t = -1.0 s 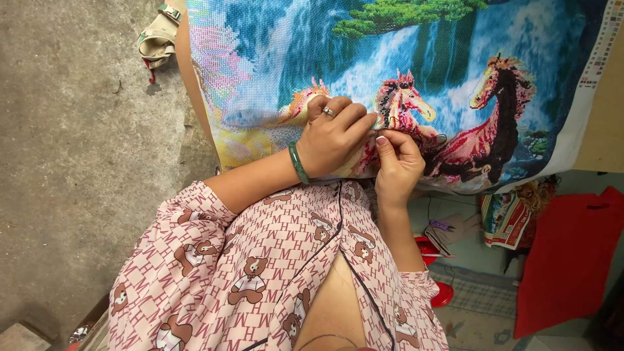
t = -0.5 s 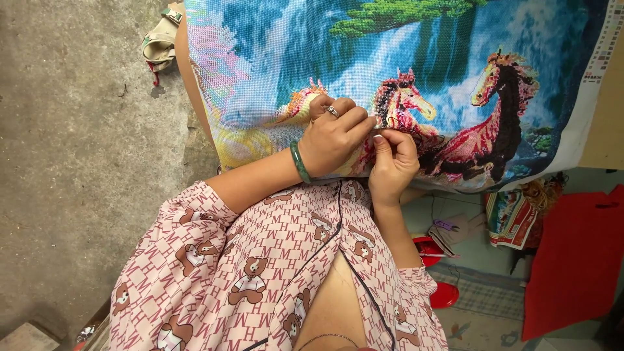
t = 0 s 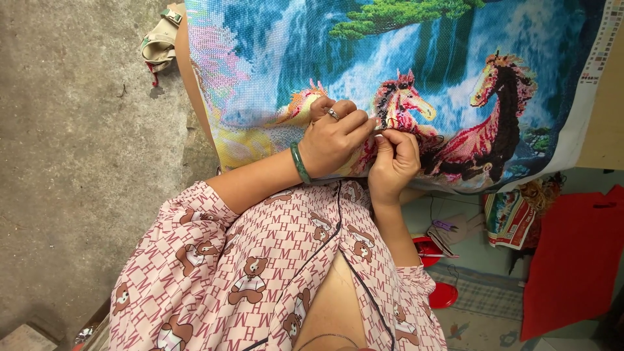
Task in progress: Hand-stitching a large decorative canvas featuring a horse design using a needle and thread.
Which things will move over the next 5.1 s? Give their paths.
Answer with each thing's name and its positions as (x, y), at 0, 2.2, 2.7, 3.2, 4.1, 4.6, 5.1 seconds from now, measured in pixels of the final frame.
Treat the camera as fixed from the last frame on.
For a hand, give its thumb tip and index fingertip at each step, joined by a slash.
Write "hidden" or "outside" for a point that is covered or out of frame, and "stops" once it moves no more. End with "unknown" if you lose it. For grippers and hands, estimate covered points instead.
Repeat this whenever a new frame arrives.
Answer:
left hand: (368, 124)/(374, 122) (373, 126)/(375, 124) (379, 126)/(368, 120) (369, 129)/(368, 134) (368, 120)/(369, 123) (370, 125)/(368, 126) (370, 128)/(368, 128)

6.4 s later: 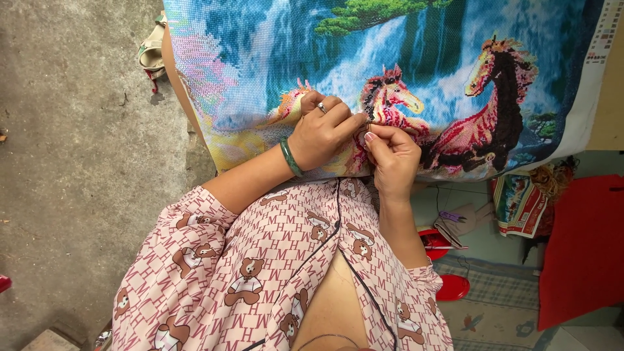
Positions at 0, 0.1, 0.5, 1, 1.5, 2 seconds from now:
sewing needle with dark thread: (368, 127) (367, 127) (367, 128) (367, 128) (367, 129) (394, 118)
right hand: (368, 133)/(371, 125) (367, 133)/(370, 125) (368, 135)/(370, 128) (366, 134)/(368, 129) (367, 133)/(367, 129) (398, 119)/(397, 118)

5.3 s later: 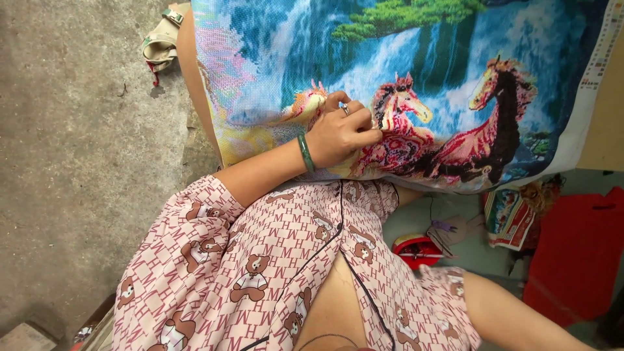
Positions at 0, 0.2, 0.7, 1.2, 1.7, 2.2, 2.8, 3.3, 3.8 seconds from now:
sewing needle with dark thread: hidden (524, 253) (376, 130) stops
left hand: (377, 128)/(373, 137) (372, 128)/(366, 134) (369, 123)/(371, 123) (370, 125)/(372, 125) (370, 127)/(372, 128) (372, 127)/(369, 133) (372, 122)/(373, 121) (371, 126)/(371, 129) (368, 119)/(369, 124)
right hand: (605, 326)/(617, 329) (512, 253)/(521, 254) (380, 136)/(380, 129) stops

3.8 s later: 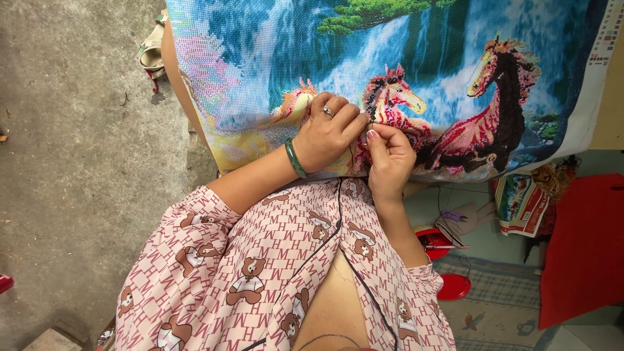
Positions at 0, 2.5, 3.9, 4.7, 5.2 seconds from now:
sewing needle with dark thread: (370, 126) (589, 302) (371, 128) stops
right hand: (372, 131)/(371, 124) (560, 267)/(578, 263) (373, 134)/(374, 126) stops

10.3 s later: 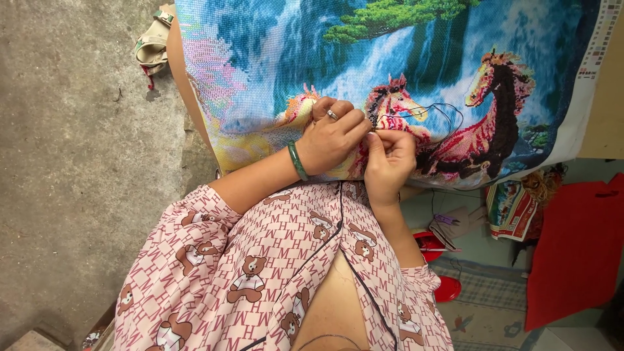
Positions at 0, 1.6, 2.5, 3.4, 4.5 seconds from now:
right hand: (372, 131)/(380, 131) (591, 169)/(585, 170) (369, 136)/(370, 127) (370, 136)/(371, 128) (374, 126)/(375, 118)

